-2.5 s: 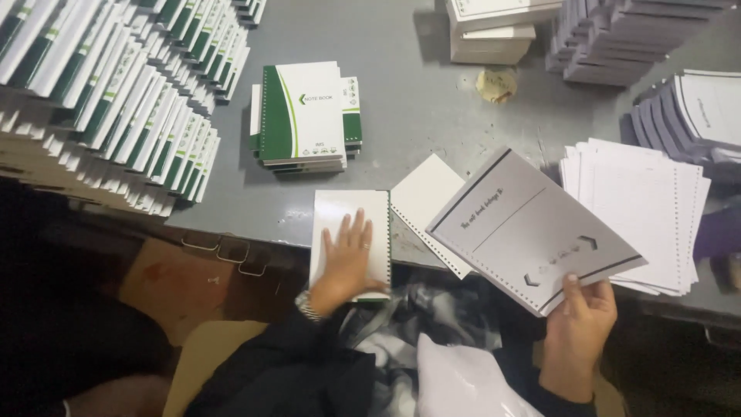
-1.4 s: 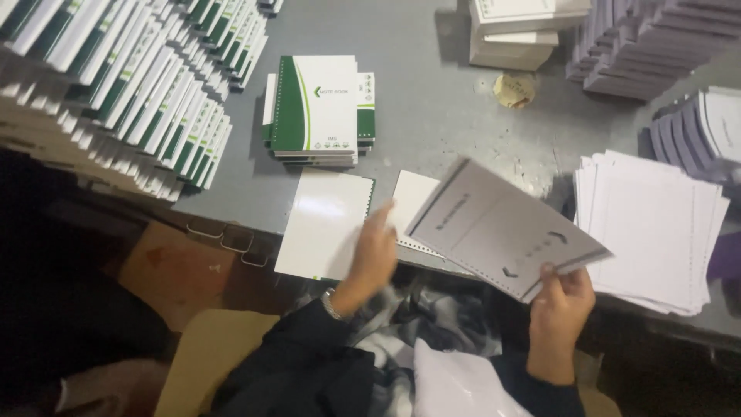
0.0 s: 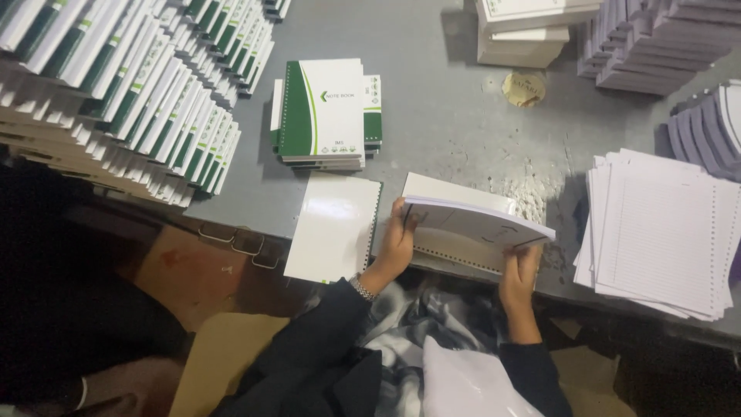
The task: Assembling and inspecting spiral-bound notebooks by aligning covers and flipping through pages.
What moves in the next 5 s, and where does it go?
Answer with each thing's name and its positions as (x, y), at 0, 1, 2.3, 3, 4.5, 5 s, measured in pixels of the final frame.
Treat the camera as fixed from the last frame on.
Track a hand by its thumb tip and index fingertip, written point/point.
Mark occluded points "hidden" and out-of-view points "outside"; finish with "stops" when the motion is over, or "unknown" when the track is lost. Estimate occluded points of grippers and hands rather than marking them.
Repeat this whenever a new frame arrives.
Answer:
punched page block with printed title sheet: (477, 224) (472, 215) (458, 223) (456, 222) hidden hidden
green and white notebook front cover: (333, 228) (333, 228) (333, 228) (322, 224) (466, 220) (461, 223)
left hand: (414, 210)/(422, 201) (402, 216)/(404, 204) (404, 218)/(398, 215) (325, 273)/(335, 229) (407, 217)/(400, 199) (403, 224)/(392, 206)
right hand: (519, 250)/(531, 224) (515, 251)/(524, 243) (510, 243)/(516, 254) (479, 276)/(472, 253) (500, 245)/(521, 229) (506, 251)/(530, 238)

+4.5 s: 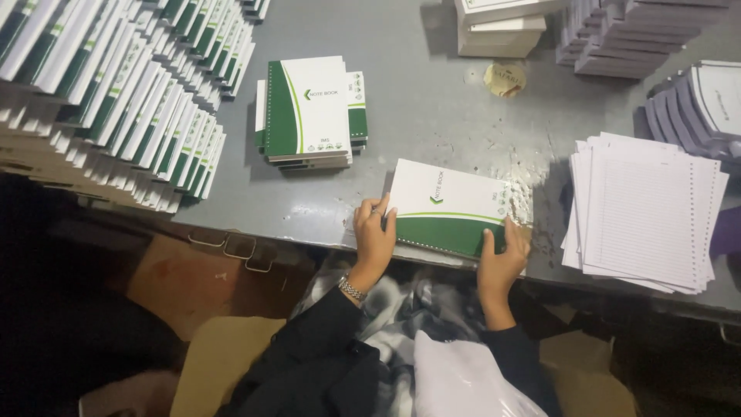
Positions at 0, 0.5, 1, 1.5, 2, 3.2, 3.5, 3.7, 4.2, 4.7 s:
green and white notebook front cover: (453, 211) (447, 214) (432, 260) (431, 266) (436, 226) (420, 196) (378, 11) (346, 1) (326, 14) (323, 13)
left hand: (394, 212)/(387, 194) (390, 218)/(378, 201) (378, 273)/(360, 249) (378, 268)/(372, 268) (377, 234)/(371, 218) (349, 179)/(357, 167) (361, 190)/(367, 195) (366, 206)/(370, 209) stops
right hand: (487, 234)/(506, 217) (493, 239)/(516, 225) (486, 289)/(511, 271) (477, 296)/(485, 275) (480, 255)/(489, 237) (472, 183)/(472, 167) (419, 28)/(421, 30) (373, 12)/(376, 21) (342, 26)/(350, 29) (345, 27)/(349, 27)

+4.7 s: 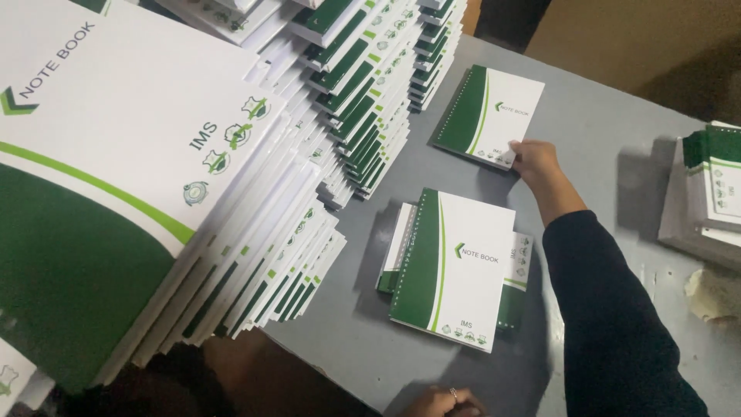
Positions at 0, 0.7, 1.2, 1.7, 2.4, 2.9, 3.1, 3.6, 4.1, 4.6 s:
green and white notebook front cover: (453, 268) (453, 268) (453, 268) (450, 274) outside outside outside (504, 401) (467, 356) (467, 356)
left hand: (477, 410)/(482, 413) (474, 415)/outside (401, 340)/(400, 323) (397, 302)/(387, 291) outside outside outside outside/(440, 394) (433, 390)/(437, 377) outside
right hand: (509, 141)/(512, 140) (518, 135)/(525, 137) (511, 323)/(522, 298) (484, 341)/(503, 313) outside outside outside outside outside outside

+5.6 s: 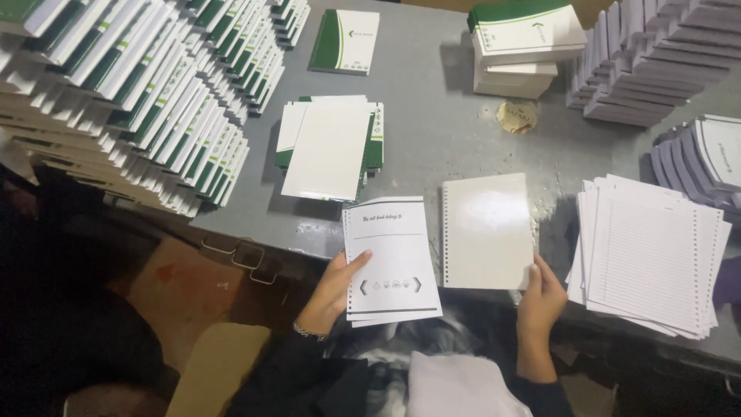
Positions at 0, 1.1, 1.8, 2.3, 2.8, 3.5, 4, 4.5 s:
punched page block with printed title sheet: (390, 259) (498, 244) (442, 258) (463, 240) (463, 245) (454, 255) (438, 245) (445, 243)
plain white punched back cover: (487, 232) (451, 239) (468, 241) stops
left hand: (377, 249)/(373, 249) (430, 242)/(434, 221) (418, 255)/(415, 251) (431, 248)/(431, 226) (441, 242)/(438, 236) (428, 249)/(426, 231) (424, 238)/(415, 224) (427, 237)/(420, 220)
right hand: (533, 267)/(536, 255) (499, 290)/(510, 254) (456, 269)/(472, 248) (480, 268)/(490, 245) (477, 264)/(495, 253) (536, 285)/(534, 270) outside outside

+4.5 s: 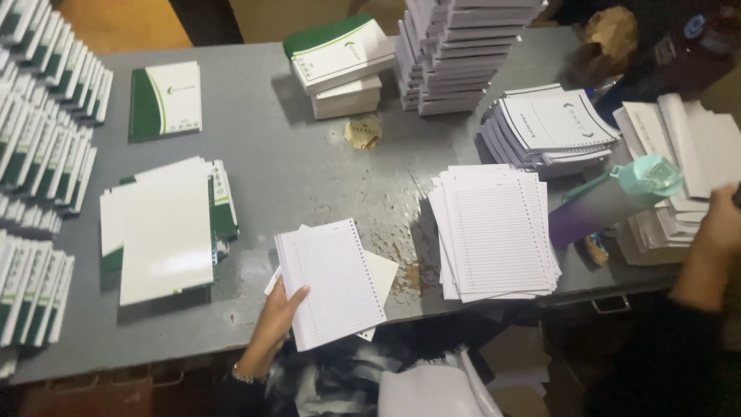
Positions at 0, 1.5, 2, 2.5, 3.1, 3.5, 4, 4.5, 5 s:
punched page block with printed title sheet: (330, 284) (330, 288) (329, 287) (330, 285) (342, 271) (342, 269) (336, 293) (332, 297) (333, 290)
black smartphone: (736, 197) (497, 257) hidden hidden hidden hidden hidden hidden hidden
left hand: (308, 287)/(300, 267) (310, 288)/(297, 273) (311, 284)/(295, 266) (310, 290)/(297, 273) (303, 297)/(299, 287) (304, 297)/(292, 286) (303, 292)/(286, 276) (331, 277)/(338, 285) (346, 283)/(348, 283)
right hand: (695, 197)/outside (463, 251)/(543, 239) unknown

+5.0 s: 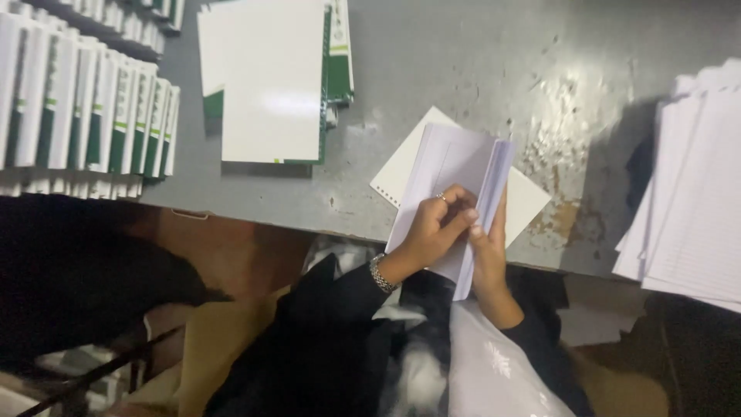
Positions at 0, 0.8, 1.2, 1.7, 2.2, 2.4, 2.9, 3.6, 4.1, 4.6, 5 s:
left hand: (476, 211)/(477, 209) (466, 203)/(474, 179) (484, 215)/(484, 199) (470, 204)/(472, 168) (480, 215)/(479, 201) (476, 209)/(477, 188) (481, 214)/(480, 204) (482, 217)/(481, 201) (478, 213)/(479, 201) (480, 213)/(480, 203) (442, 196)/(444, 198)
right hand: (476, 222)/(504, 182) (481, 223)/(508, 176) (480, 222)/(508, 177) (473, 223)/(504, 176) (471, 222)/(505, 175) (473, 223)/(507, 175) (469, 226)/(504, 179) (470, 227)/(506, 179) (469, 226)/(504, 179) (471, 224)/(505, 179) (497, 209)/(529, 181)

